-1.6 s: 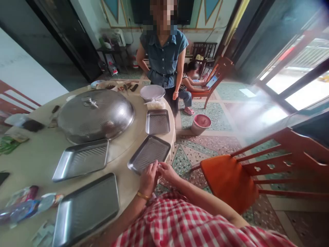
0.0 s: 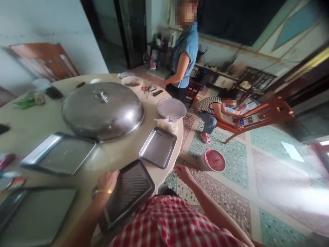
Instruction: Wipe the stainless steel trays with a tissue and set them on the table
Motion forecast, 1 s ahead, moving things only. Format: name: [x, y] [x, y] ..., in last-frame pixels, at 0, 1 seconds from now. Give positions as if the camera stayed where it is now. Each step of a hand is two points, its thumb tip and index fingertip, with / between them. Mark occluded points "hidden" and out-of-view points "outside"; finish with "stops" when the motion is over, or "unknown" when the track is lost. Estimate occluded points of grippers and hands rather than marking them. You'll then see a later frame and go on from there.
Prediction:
right hand: [177, 169]/[174, 170] [171, 159]/[172, 158]

